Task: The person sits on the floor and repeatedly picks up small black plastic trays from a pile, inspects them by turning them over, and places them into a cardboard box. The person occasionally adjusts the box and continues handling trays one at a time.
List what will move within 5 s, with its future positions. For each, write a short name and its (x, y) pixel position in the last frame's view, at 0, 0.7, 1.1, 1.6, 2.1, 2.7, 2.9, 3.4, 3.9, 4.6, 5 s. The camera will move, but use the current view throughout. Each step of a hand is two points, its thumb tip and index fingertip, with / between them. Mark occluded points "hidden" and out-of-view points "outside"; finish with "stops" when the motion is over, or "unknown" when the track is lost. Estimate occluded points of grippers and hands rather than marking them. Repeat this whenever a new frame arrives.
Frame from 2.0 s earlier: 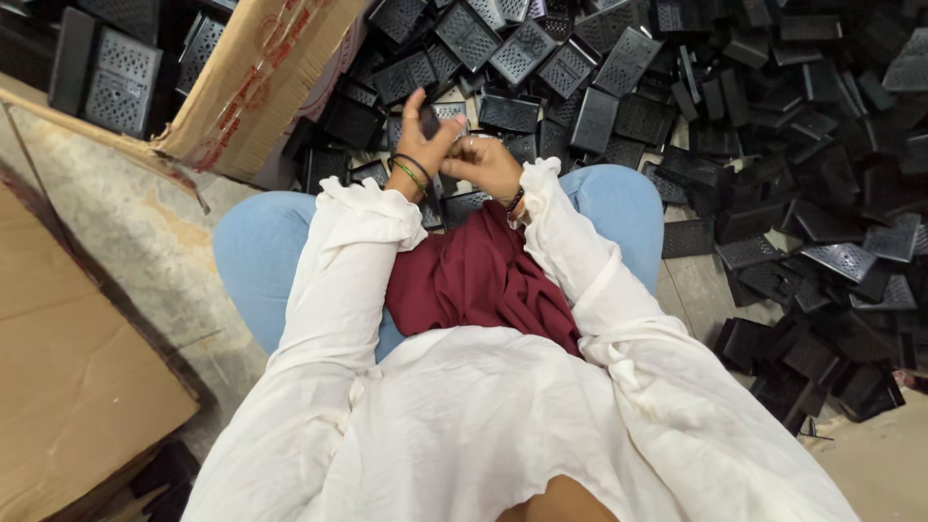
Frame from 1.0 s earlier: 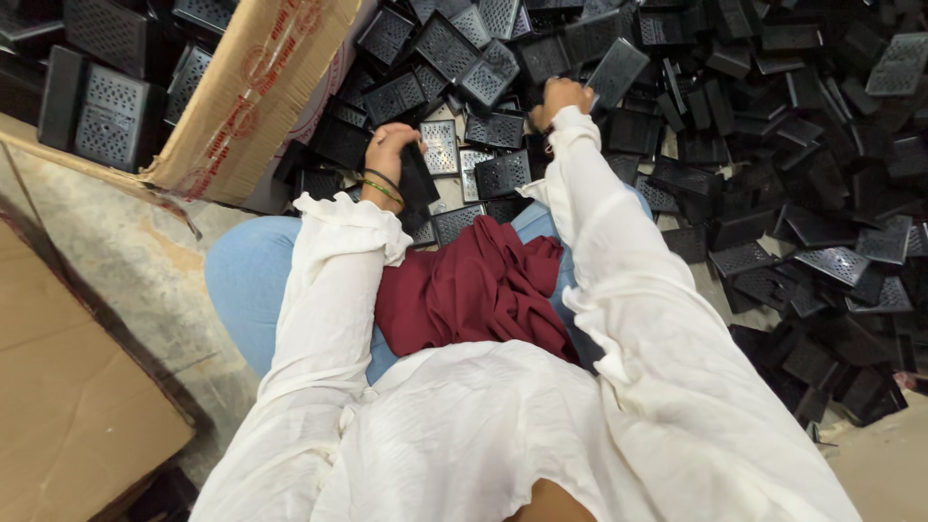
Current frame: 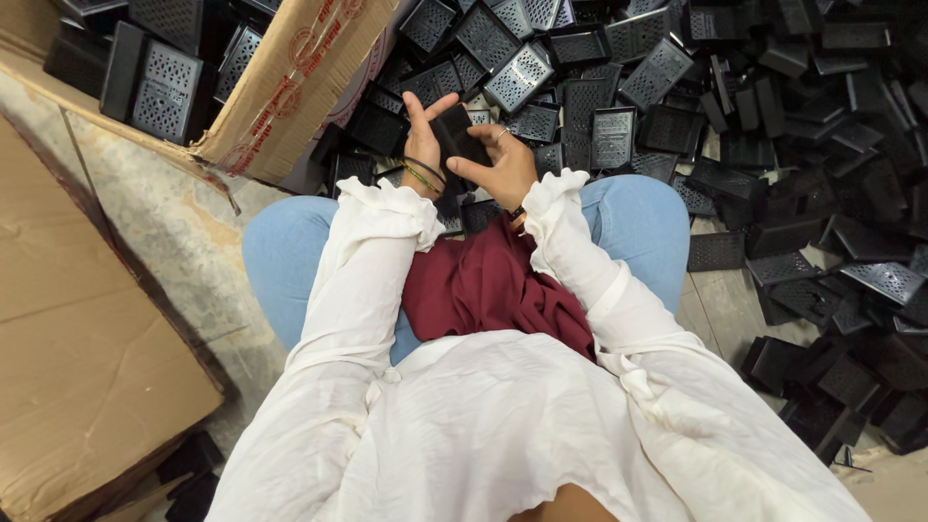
black plastic grater tray: (444, 151) (455, 122) (377, 28) hidden hidden hidden hidden hidden hidden hidden hidden
black plastic tray: (458, 133) (458, 120) (380, 28) hidden hidden hidden hidden hidden hidden hidden hidden
black plastic grater tray: (532, 122) (532, 122) (532, 122) (480, 114) (448, 116) (440, 142) (440, 152) (444, 165) (436, 155) (452, 140) (447, 137)
black plastic tray: hidden hidden hidden hidden hidden (586, 95) (577, 94) (454, 129) (465, 134) (459, 139) (448, 137)
left hand: (403, 94)/(459, 93) (428, 88)/(459, 96) (388, 25)/(383, 36) (414, 116)/(419, 113) (438, 124)/(426, 103) (405, 102)/(420, 99) (417, 112)/(421, 117) (428, 100)/(465, 120) (392, 99)/(446, 87) (445, 111)/(460, 93) (420, 97)/(457, 91)
right hand: (455, 166)/(468, 131) (489, 136)/(488, 130) (487, 132)/(491, 119) (473, 185)/(457, 109) (470, 142)/(461, 132) (571, 120)/(594, 55) (566, 105)/(579, 75) (472, 161)/(475, 138) (459, 167)/(473, 131) (451, 174)/(465, 142) (487, 145)/(477, 138)

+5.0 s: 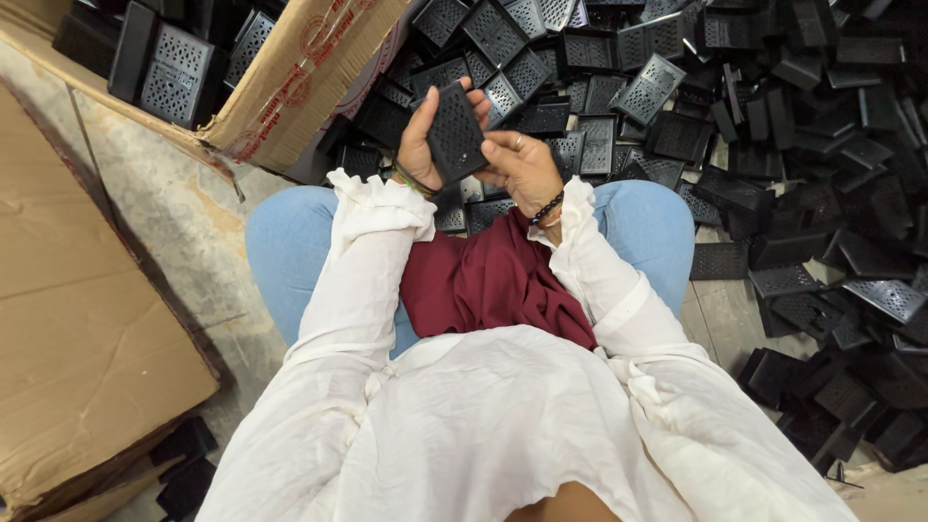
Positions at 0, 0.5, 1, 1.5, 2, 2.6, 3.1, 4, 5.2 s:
black plastic grater tray: (455, 133) (514, 136) hidden hidden hidden hidden hidden hidden hidden
black plastic tray: (455, 133) (514, 136) hidden hidden hidden hidden hidden hidden hidden
black plastic grater tray: hidden hidden (498, 168) (502, 127) (446, 144) (437, 154) (439, 141) (450, 125) hidden
black plastic tray: hidden hidden hidden hidden (596, 93) (581, 71) (454, 132) (451, 125) hidden
left hand: (429, 92)/(467, 87) (508, 165)/(503, 151) unknown
right hand: (494, 143)/(484, 136) (540, 107)/(530, 101) (514, 178)/(503, 139) (526, 116)/(484, 125) (605, 85)/(611, 80) (557, 102)/(606, 50) (443, 159)/(457, 120) (486, 135)/(480, 124) (483, 174)/(485, 156)

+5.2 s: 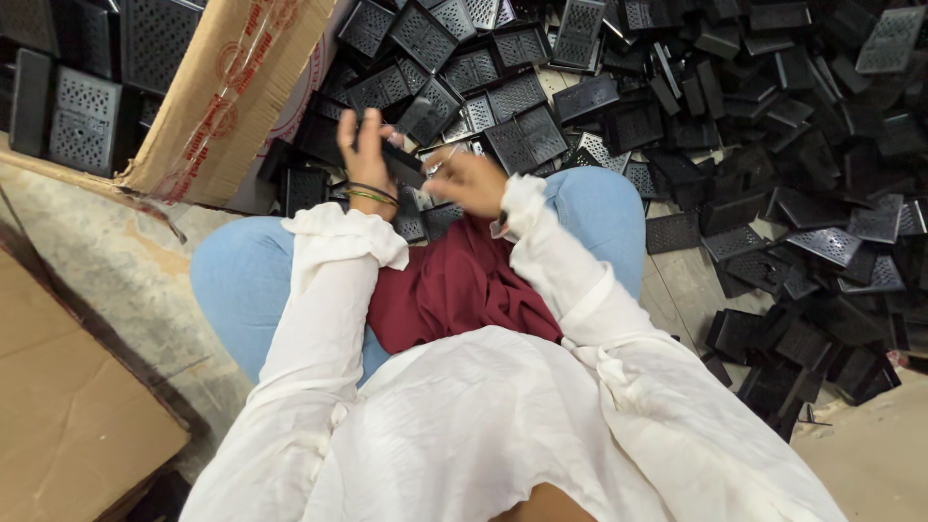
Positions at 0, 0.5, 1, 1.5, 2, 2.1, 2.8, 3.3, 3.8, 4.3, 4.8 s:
black plastic grater tray: (397, 160) (396, 184) (418, 189) (416, 172) (415, 171) (399, 152) (425, 166) (429, 108) hidden hidden hidden
black plastic tray: (516, 96) (513, 95) (432, 95) (416, 144) (411, 155) (405, 155) (407, 176) (412, 121) hidden hidden hidden
black plastic grater tray: hidden hidden hidden hidden hidden hidden hidden (450, 178) (442, 162) (406, 167) (389, 165)
left hand: (372, 120)/(357, 115) (385, 142)/(374, 124) (400, 131)/(422, 151) (402, 105)/(418, 114) (387, 100)/(419, 111) (349, 102)/(407, 102) (408, 113)/(420, 101) (434, 128)/(431, 124) unknown
right hand: (437, 179)/(437, 160) (501, 105)/(536, 66) (489, 116)/(473, 98) (430, 155)/(448, 124) (422, 154)/(434, 126) (418, 159)/(428, 130) (426, 152)/(434, 133) (462, 124)/(461, 114) (417, 190)/(437, 178) (401, 173)/(407, 176) (429, 115)/(445, 90)

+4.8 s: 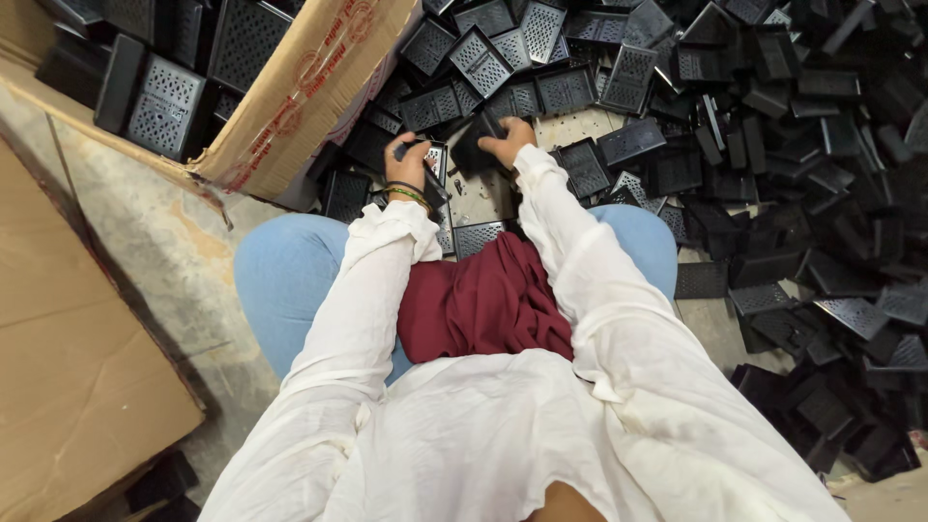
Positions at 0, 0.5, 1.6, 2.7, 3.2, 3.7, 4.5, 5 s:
black plastic grater tray: (425, 177) (453, 186) (451, 152) (442, 178) (408, 162) (365, 142) (365, 143) (390, 151)
black plastic tray: (478, 144) (473, 142) (497, 133) (472, 135) hidden hidden hidden hidden
left hand: (429, 126)/(417, 121) (453, 130)/(480, 142) (449, 143)/(447, 139) (463, 138)/(462, 140) unknown
right hand: (469, 134)/(487, 112) (478, 182)/(492, 152) (496, 165)/(505, 132) (493, 157)/(498, 127) (528, 135)/(537, 116) (444, 233)/(419, 216) (455, 175)/(452, 158) (458, 169)/(459, 153)

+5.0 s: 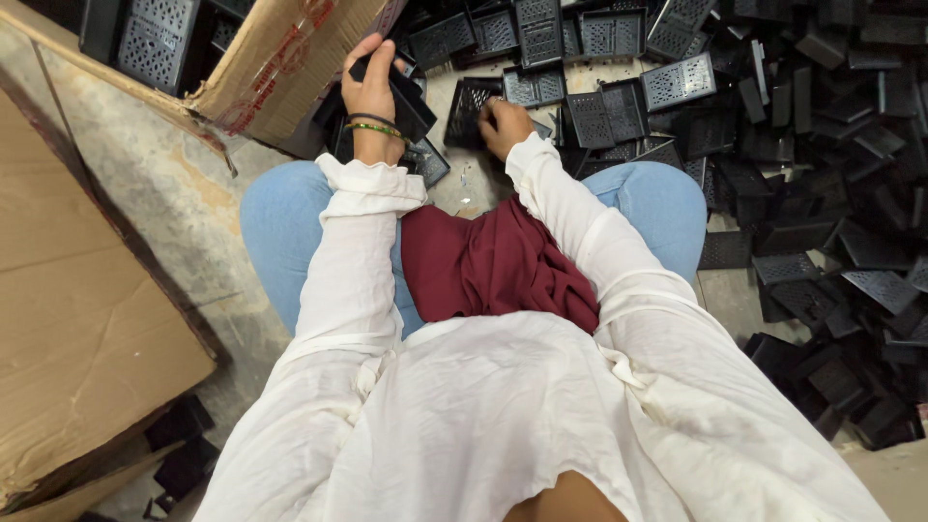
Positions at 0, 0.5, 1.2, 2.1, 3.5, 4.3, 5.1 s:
black plastic grater tray: (400, 99) (395, 111) (398, 127) (404, 135) (423, 150) (440, 132) (454, 102)
black plastic tray: hidden hidden hidden hidden hidden (597, 32) (485, 87)
left hand: (387, 40)/(378, 33) (389, 55)/(379, 48) (406, 74)/(394, 66) (421, 88)/(411, 80) (440, 108)/(433, 100) (461, 76)/(456, 75) (420, 36)/(461, 42)
right hand: (472, 121)/(473, 104) (690, 173)/(696, 167) (624, 250)/(636, 252) (612, 97)/(608, 79) (684, 131)/(690, 123) (593, 21)/(591, 10) (473, 115)/(494, 78)

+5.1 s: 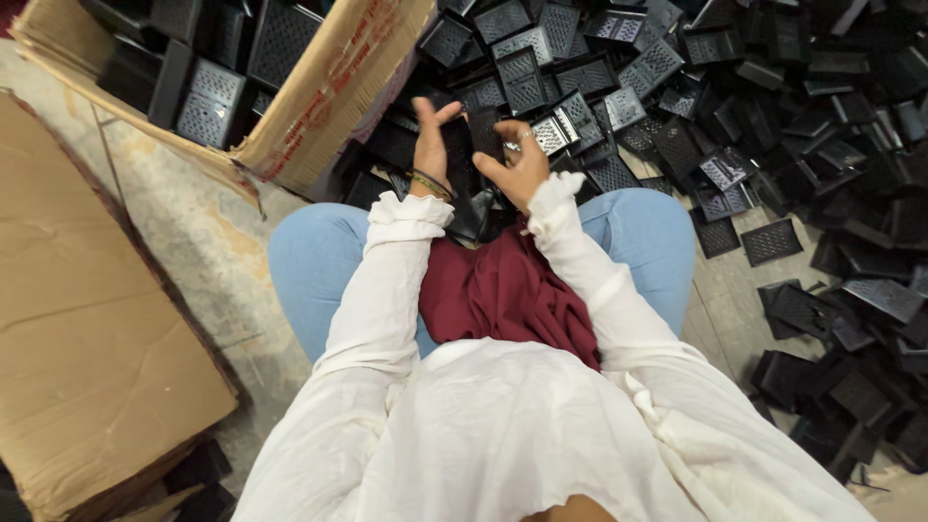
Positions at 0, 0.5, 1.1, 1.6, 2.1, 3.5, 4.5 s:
black plastic grater tray: (458, 152) (465, 158) (461, 132) hidden hidden hidden hidden
black plastic tray: (486, 138) (471, 158) (461, 132) hidden hidden hidden hidden
left hand: (426, 99)/(463, 102) (452, 122)/(465, 108) (452, 110)/(446, 101) (205, 139)/(226, 142) (286, 281)/(279, 285) (305, 239)/(294, 234) (386, 97)/(392, 98)
right hand: (476, 162)/(493, 130) (461, 183)/(472, 145) (502, 155)/(499, 143) (444, 213)/(439, 185) (397, 247)/(372, 239) (476, 226)/(472, 212) (553, 163)/(561, 146)

